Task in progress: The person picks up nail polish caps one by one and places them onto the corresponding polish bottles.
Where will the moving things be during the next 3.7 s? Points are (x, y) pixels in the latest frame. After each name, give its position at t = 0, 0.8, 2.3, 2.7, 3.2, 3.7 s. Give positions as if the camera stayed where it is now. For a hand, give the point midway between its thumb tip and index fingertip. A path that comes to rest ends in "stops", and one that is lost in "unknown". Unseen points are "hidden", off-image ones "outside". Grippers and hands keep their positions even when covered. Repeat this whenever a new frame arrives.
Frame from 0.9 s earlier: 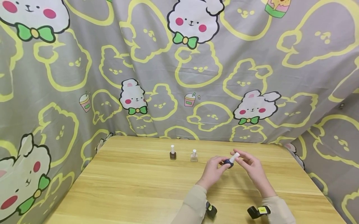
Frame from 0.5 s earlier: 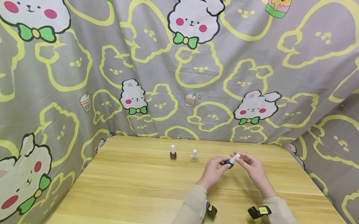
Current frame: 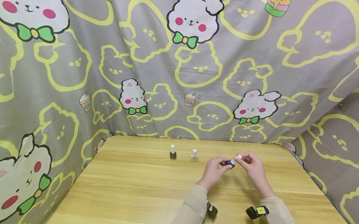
dark blue nail polish bottle: (229, 164) (229, 164) (216, 158) stops
white nail polish cap: (237, 158) (237, 158) (218, 151) stops
left hand: (233, 164) (233, 165) (217, 158) stops
right hand: (238, 159) (238, 159) (250, 152) (250, 153) (247, 157) (250, 162)

